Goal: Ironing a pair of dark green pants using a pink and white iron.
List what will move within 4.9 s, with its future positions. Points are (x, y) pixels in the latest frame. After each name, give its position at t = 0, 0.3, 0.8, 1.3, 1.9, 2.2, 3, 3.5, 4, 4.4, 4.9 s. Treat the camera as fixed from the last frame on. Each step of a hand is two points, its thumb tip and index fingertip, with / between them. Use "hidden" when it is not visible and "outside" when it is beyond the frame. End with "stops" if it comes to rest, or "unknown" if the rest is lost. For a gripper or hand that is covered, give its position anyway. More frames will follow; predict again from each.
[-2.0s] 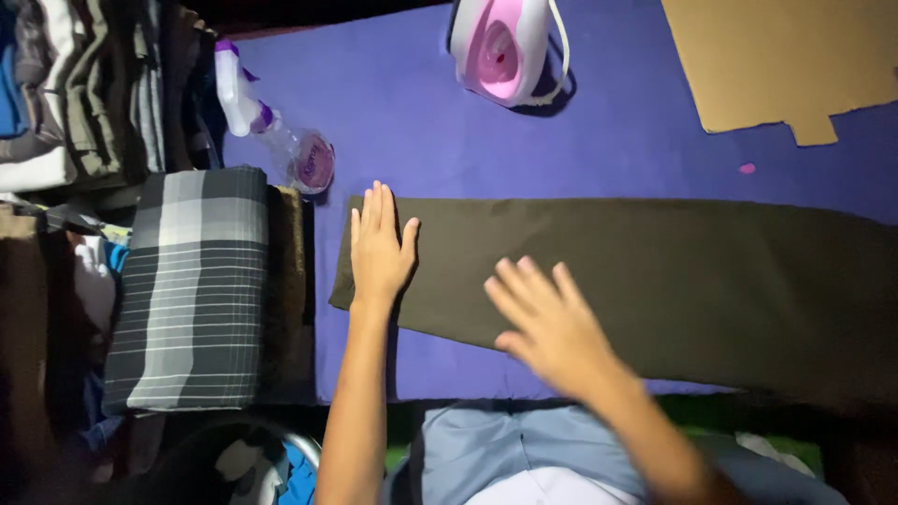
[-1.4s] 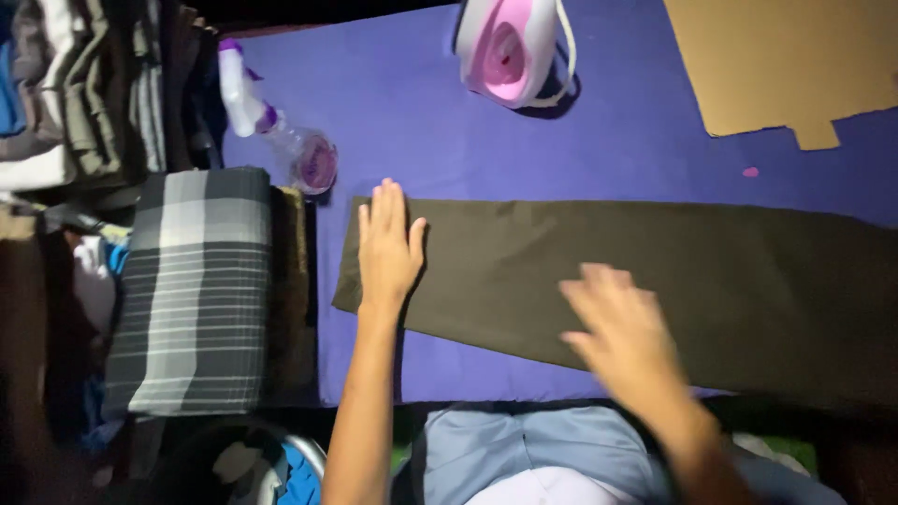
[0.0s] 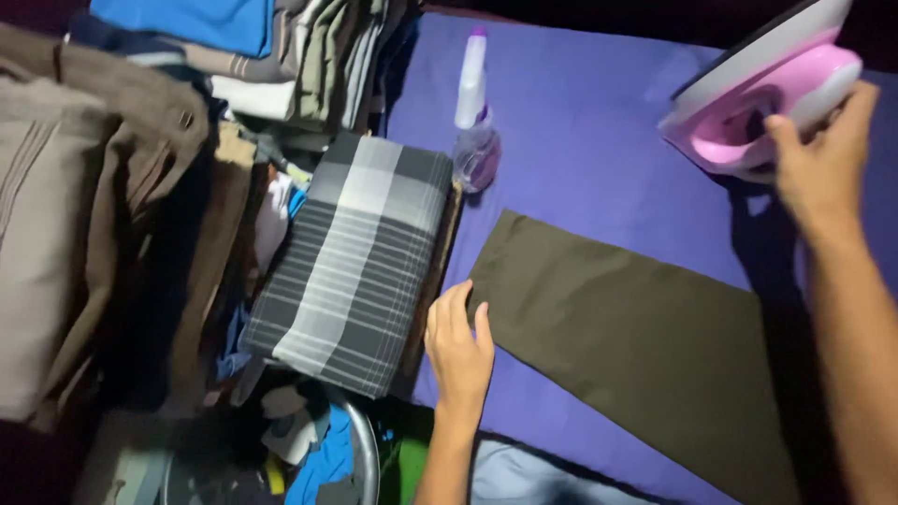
pink and white iron: (758, 101) (701, 278) (606, 309) (608, 282) (578, 353) (590, 353) (748, 382) (731, 409) (832, 452) (839, 389) (835, 447)
left hand: (483, 305)/(474, 285) (475, 305)/(467, 279) (468, 304)/(464, 288) (464, 302)/(463, 289) (454, 312)/(458, 301) (449, 311)/(453, 300) (546, 254)/(543, 214) (545, 255)/(546, 218) (543, 256)/(548, 234) stops
right hand: (775, 138)/(823, 103) (705, 278)/(707, 234) (577, 305)/(548, 264) (581, 260)/(564, 220) (534, 353)/(516, 312) (550, 359)/(530, 311) (680, 387)/(681, 343) (660, 405)/(673, 363) (752, 436)/(773, 396) (769, 365)/(801, 332) (756, 458)/(776, 405)

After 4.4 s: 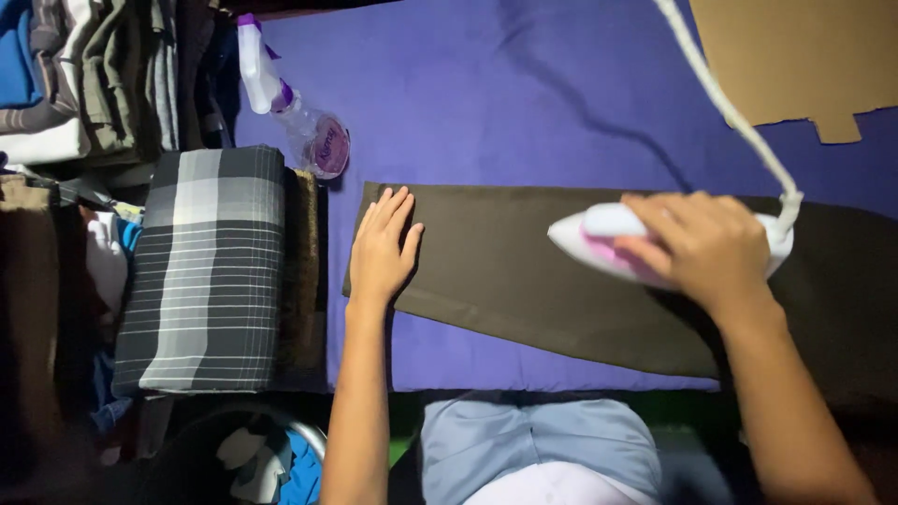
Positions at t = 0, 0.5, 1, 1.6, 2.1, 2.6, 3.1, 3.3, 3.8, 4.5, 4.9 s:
pink and white iron: (666, 243) (677, 295) (705, 289) (715, 334) (601, 320) (539, 298) (515, 292) (487, 287) (468, 257) (431, 269) (493, 293)
left hand: (419, 223)/(410, 195) (414, 221)/(411, 200) (410, 220)/(412, 203) (389, 213)/(398, 199) (376, 206)/(387, 194) (362, 207)/(376, 193) (344, 215)/(366, 198) (337, 217)/(363, 198) (327, 241)/(350, 219) (367, 349)/(359, 338) (361, 303)/(353, 301)
right hand: (617, 245)/(630, 206) (630, 330)/(634, 278) (659, 303)/(664, 261) (672, 369)/(668, 320) (549, 350)/(549, 306) (478, 308)/(488, 270) (448, 293)/(461, 253) (437, 306)/(439, 268) (412, 277)/(417, 242) (367, 284)/(382, 250) (430, 307)/(444, 271)

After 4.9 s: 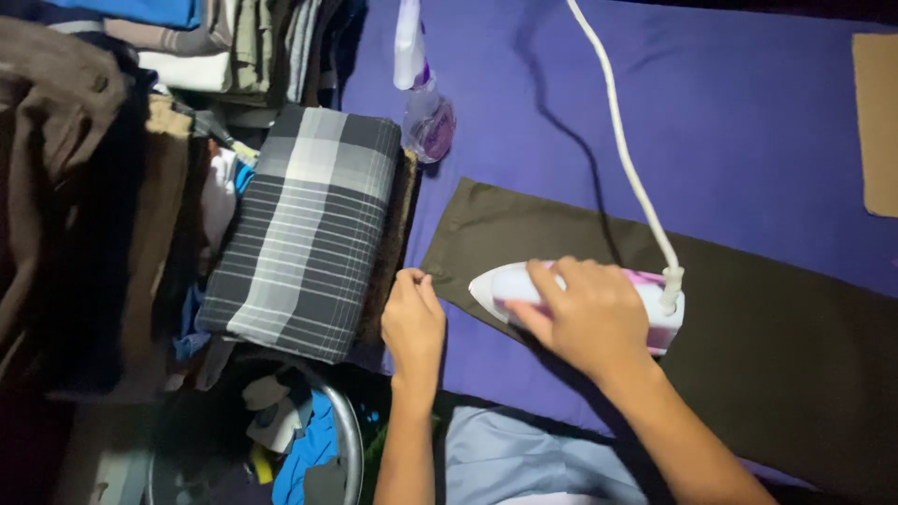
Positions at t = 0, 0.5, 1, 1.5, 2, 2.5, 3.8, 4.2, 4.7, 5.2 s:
pink and white iron: (582, 302) (526, 237) (596, 271) (689, 300) (716, 358) (676, 304) (679, 317) (773, 287) (702, 307) (665, 255)
left hand: (427, 278)/(419, 274) (418, 279)/(406, 273) (431, 271)/(426, 266) (432, 272)/(427, 264) (433, 273)/(427, 262) (472, 196)/(473, 177) (486, 207)/(478, 176) (488, 209)/(481, 182) (478, 205)/(478, 188) (477, 209)/(474, 180)
right hand: (511, 300)/(535, 268) (463, 250)/(482, 216) (527, 254)/(559, 216) (632, 281)/(662, 251) (652, 353)/(678, 315) (616, 285)/(644, 259) (618, 290)/(655, 261) (721, 251)/(760, 241) (640, 274)/(673, 253) (594, 224)/(632, 201)

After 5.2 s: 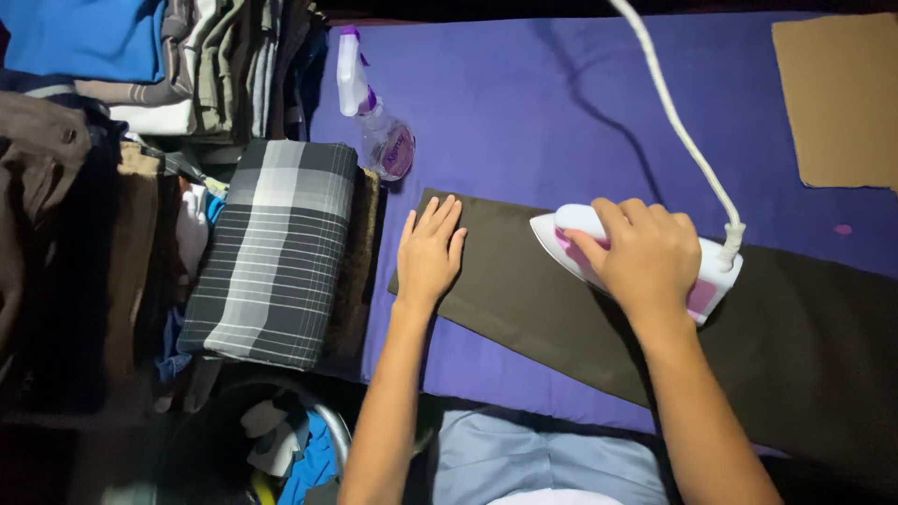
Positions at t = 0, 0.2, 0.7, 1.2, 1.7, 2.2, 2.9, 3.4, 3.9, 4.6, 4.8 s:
pink and white iron: (636, 257) (619, 291) (532, 232) (607, 222) (773, 272) (659, 371) (579, 356) (574, 340) (782, 388) (705, 366) (676, 313)
left hand: (462, 230)/(457, 203) (448, 232)/(447, 201) (429, 220)/(430, 194) (441, 224)/(435, 195) (447, 226)/(441, 195) (450, 232)/(444, 198) (442, 230)/(442, 204) (446, 235)/(444, 207) (446, 236)/(443, 207) (442, 235)/(439, 206) (438, 232)/(437, 205)
right hand: (566, 234)/(599, 210) (545, 267)/(578, 243) (467, 217)/(495, 192) (542, 197)/(578, 181) (717, 252)/(750, 232) (596, 390)/(611, 347) (510, 383)/(523, 340) (509, 361)/(526, 320) (735, 394)/(764, 356) (640, 395)/(655, 352) (610, 317)/(632, 284)

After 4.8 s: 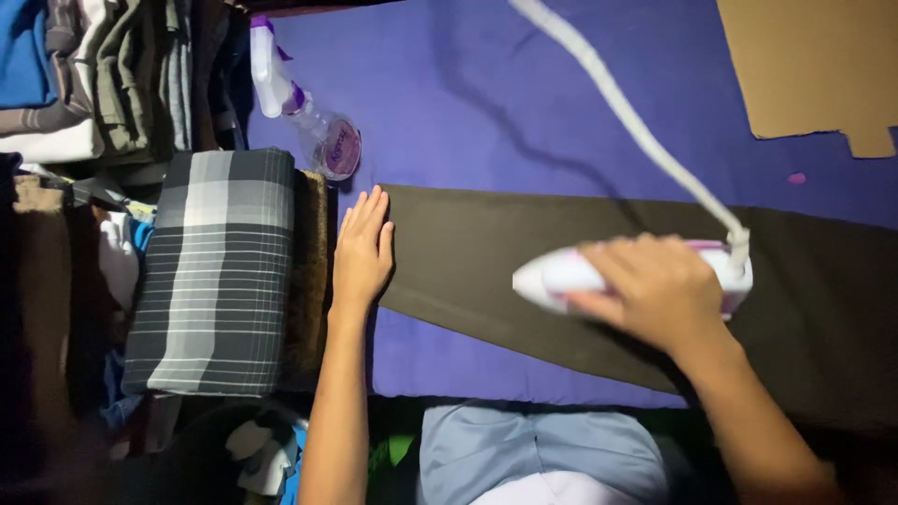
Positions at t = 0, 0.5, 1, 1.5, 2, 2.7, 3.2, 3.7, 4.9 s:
pink and white iron: (634, 278) (548, 235) (472, 211) (440, 210) (454, 282) (484, 291) (436, 277) (443, 247) (606, 326)
left hand: (388, 223)/(383, 194) (379, 221)/(371, 191) (341, 229)/(344, 213) (339, 270)/(344, 271) (330, 316)/(341, 313) (358, 282)/(352, 285) (333, 306)/(332, 307) (347, 292)/(339, 290) (360, 289)/(352, 280)
right hand: (570, 291)/(588, 253) (482, 237)/(509, 209) (404, 214)/(429, 185) (369, 213)/(394, 187) (382, 301)/(401, 266) (419, 305)/(439, 274) (372, 303)/(383, 266) (373, 260)/(393, 224) (542, 329)/(564, 292)

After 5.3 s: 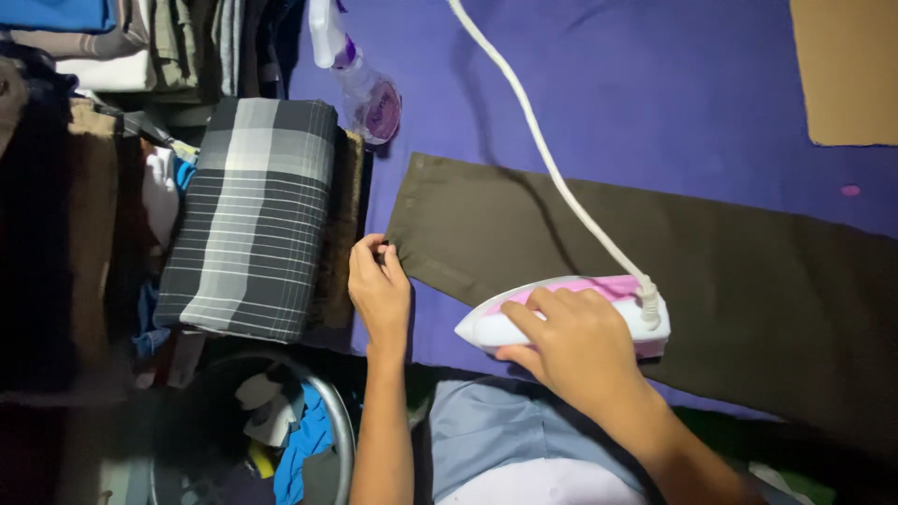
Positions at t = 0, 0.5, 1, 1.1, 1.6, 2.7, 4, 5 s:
pink and white iron: (565, 318) (616, 317) (745, 364) (730, 359) (678, 224) (784, 360) (665, 27) (705, 13)
dark green pants: (679, 292) (679, 292) (679, 292) (679, 292) (679, 292) (679, 292) (665, 296) (764, 338)
left hand: (389, 248)/(380, 239) (388, 247)/(380, 238) (387, 250)/(380, 241) (389, 249)/(380, 239) (490, 191)/(480, 152) (495, 193)/(482, 151) (485, 183)/(479, 164) (427, 220)/(421, 210)
right hand: (500, 353)/(511, 308) (556, 355)/(564, 305) (700, 417)/(695, 359) (681, 410)/(680, 353) (618, 221)/(642, 187) (714, 381)/(732, 333) (692, 44)/(731, 17) outside

